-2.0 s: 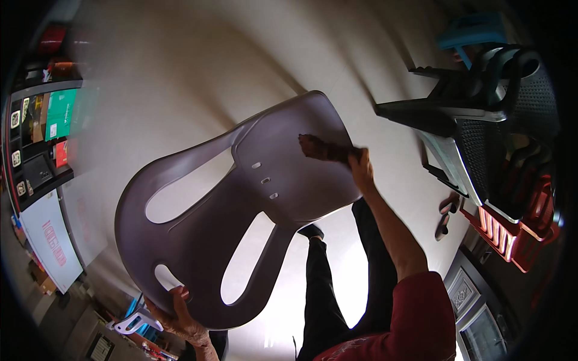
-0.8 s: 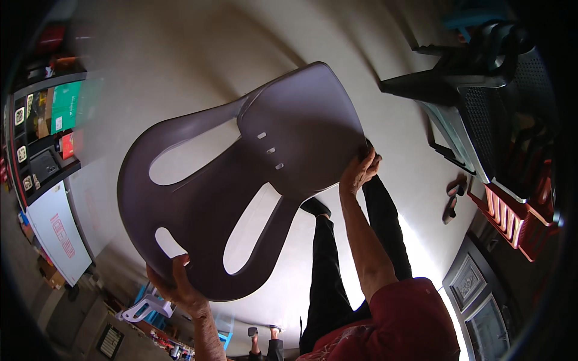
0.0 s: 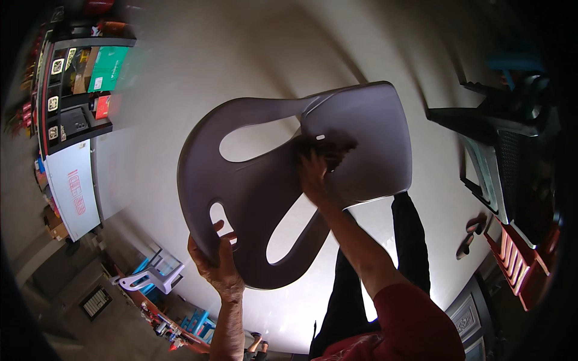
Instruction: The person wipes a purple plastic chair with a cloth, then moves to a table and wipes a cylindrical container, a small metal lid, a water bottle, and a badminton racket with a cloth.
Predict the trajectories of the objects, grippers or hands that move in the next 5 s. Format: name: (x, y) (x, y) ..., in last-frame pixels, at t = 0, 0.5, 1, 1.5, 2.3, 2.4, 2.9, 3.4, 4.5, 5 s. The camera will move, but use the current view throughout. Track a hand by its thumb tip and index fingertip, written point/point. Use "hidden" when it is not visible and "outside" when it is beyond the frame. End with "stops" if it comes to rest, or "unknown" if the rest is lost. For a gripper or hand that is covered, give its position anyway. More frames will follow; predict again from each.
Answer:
purple plastic chair: (296, 167) (285, 168) (279, 181) (292, 180) (294, 183) (290, 183) (290, 163) (281, 256) (359, 227) (360, 237)
brown cloth: (327, 152) (207, 190) (258, 124) (292, 241) (254, 260) (244, 247) (183, 142) (308, 293) (357, 269) (380, 204)
left hand: (224, 242)/(205, 227) (208, 249)/(199, 225) (200, 256)/(203, 223) (216, 240)/(220, 221) (199, 244)/(217, 216) (192, 249)/(218, 216) (231, 234)/(224, 217) (241, 292)/(238, 278) (253, 338)/(264, 298) (260, 339)/(269, 302)
right hand: (301, 167)/(305, 153) (204, 240)/(192, 219) (245, 152)/(245, 136) (292, 267)/(291, 257) (257, 288)/(251, 277) (237, 277)/(228, 262) (186, 189)/(193, 182) (311, 307)/(342, 301) (351, 285)/(358, 272) (361, 223)/(364, 216)

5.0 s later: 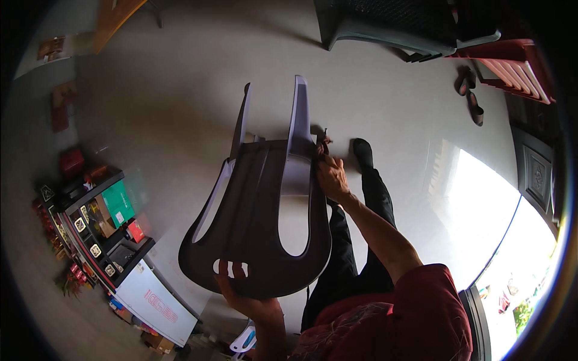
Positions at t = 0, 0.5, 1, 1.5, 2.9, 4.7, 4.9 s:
purple plastic chair: (260, 185) (255, 194) (253, 200) (248, 207) (250, 219) (241, 232) (259, 234)
brown cloth: (322, 147) (281, 247) (280, 148) (268, 227) (316, 188) (257, 193) (272, 183)
left hand: (216, 279)/(226, 257) (220, 281)/(219, 260) (233, 296)/(231, 277) (238, 295)/(237, 278) (223, 296)/(226, 277) (225, 286)/(216, 264) (241, 293)/(227, 269)
right hand: (318, 172)/(318, 165) (282, 285)/(271, 269) (280, 167)/(280, 158) (273, 248)/(268, 237) (326, 208)/(324, 204) (266, 201)/(258, 194) (270, 197)/(269, 186)

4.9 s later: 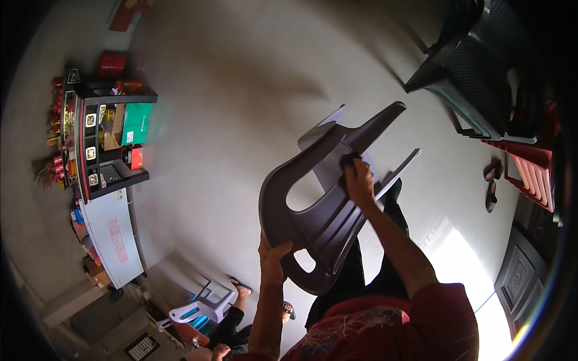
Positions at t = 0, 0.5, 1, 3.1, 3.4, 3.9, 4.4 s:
purple plastic chair: (336, 194) (351, 180) (359, 179) (356, 184) (349, 182) (362, 182) (384, 176)
brown cloth: (350, 162) (364, 149) (374, 162) (408, 177) (390, 191) (411, 176) (409, 189)
left hand: (287, 246)/(278, 217) (321, 278)/(298, 242) (323, 286)/(296, 253) (289, 249)/(264, 242) (269, 255)/(249, 253) (293, 253)/(263, 246) (314, 261)/(289, 241)
right hand: (342, 173)/(344, 164) (355, 159)/(359, 153) (369, 174)/(371, 164) (405, 176)/(405, 178) (382, 194)/(389, 188) (402, 185)/(403, 185) (406, 193)/(406, 183)

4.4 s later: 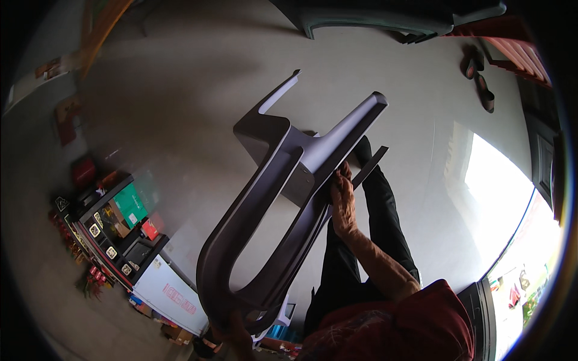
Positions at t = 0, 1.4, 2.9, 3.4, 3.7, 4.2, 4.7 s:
purple plastic chair: (298, 180) (308, 200) (176, 297) (187, 286) (202, 287) (218, 285) (246, 310)
brown cloth: (336, 179) (264, 113) (259, 277) (265, 231) (221, 94) (206, 243) (282, 285)
left hand: (236, 312)/(212, 301) (269, 319)/(263, 321) (214, 287)/(183, 283) (241, 260)/(230, 238) (208, 254)/(193, 226) (205, 277)/(193, 253) (228, 284)/(223, 266)
right hand: (332, 188)/(330, 172) (268, 136)/(265, 124) (266, 284)/(256, 279) (274, 248)/(266, 236) (239, 121)/(248, 69) (212, 263)/(204, 246) (278, 293)/(277, 280)

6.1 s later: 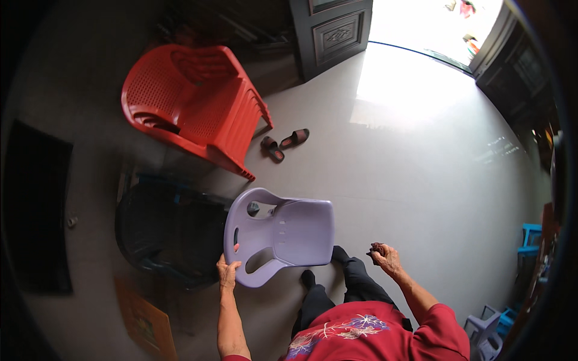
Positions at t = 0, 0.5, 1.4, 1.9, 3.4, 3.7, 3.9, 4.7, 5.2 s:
purple plastic chair: (275, 233) (277, 217) (339, 250) stops
brown cloth: (376, 252) (396, 298) outside outside outside outside outside (500, 337) (503, 321)
purple plastic chair: (483, 332) (483, 332) (483, 332) (483, 332) (483, 332) (483, 332) (483, 332) (499, 324) (496, 323)
left hand: (239, 264)/(237, 249) (228, 245)/(216, 233) (389, 296)/(388, 285) (428, 269)/(427, 266) (500, 291)/(500, 287) (499, 319)/(498, 316) (496, 330)/(496, 326) (489, 344)/(493, 339) (488, 346)/(493, 338)
right hand: (374, 253)/(375, 248) (392, 299)/(395, 295) outside outside outside outside (469, 360)/outside (499, 337)/(503, 335) (503, 321)/(503, 320)

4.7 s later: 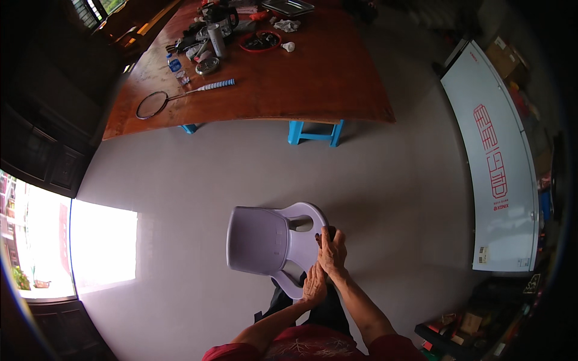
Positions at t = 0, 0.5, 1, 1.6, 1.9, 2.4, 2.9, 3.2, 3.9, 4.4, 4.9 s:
brown cloth: (326, 236) (296, 208) (318, 209) (331, 231) (312, 212) (301, 209) (327, 230) (320, 239) (311, 245) (326, 271) (294, 259)
purple plastic chair: (285, 244) (285, 248) (290, 246) (295, 243) (292, 248) (293, 245) (294, 244) (300, 244) (304, 247) (308, 246) (313, 251)
left hand: (327, 277)/(321, 260) (331, 279)/(317, 263) (339, 265)/(310, 255) (337, 271)/(322, 258) (340, 273)/(327, 261) (347, 278)/(330, 261) (343, 270)/(327, 259) (304, 284)/(281, 285) (301, 289)/(302, 288) (296, 288)/(297, 287) (304, 295)/(302, 293)
right hand: (322, 242)/(325, 225) (295, 212)/(294, 209) (322, 236)/(321, 235) (325, 252)/(324, 248) (318, 218)/(315, 220) (301, 219)/(299, 218) (335, 246)/(329, 245) (329, 252)/(320, 252) (314, 262)/(306, 259) (342, 286)/(323, 286) (294, 259)/(295, 254)

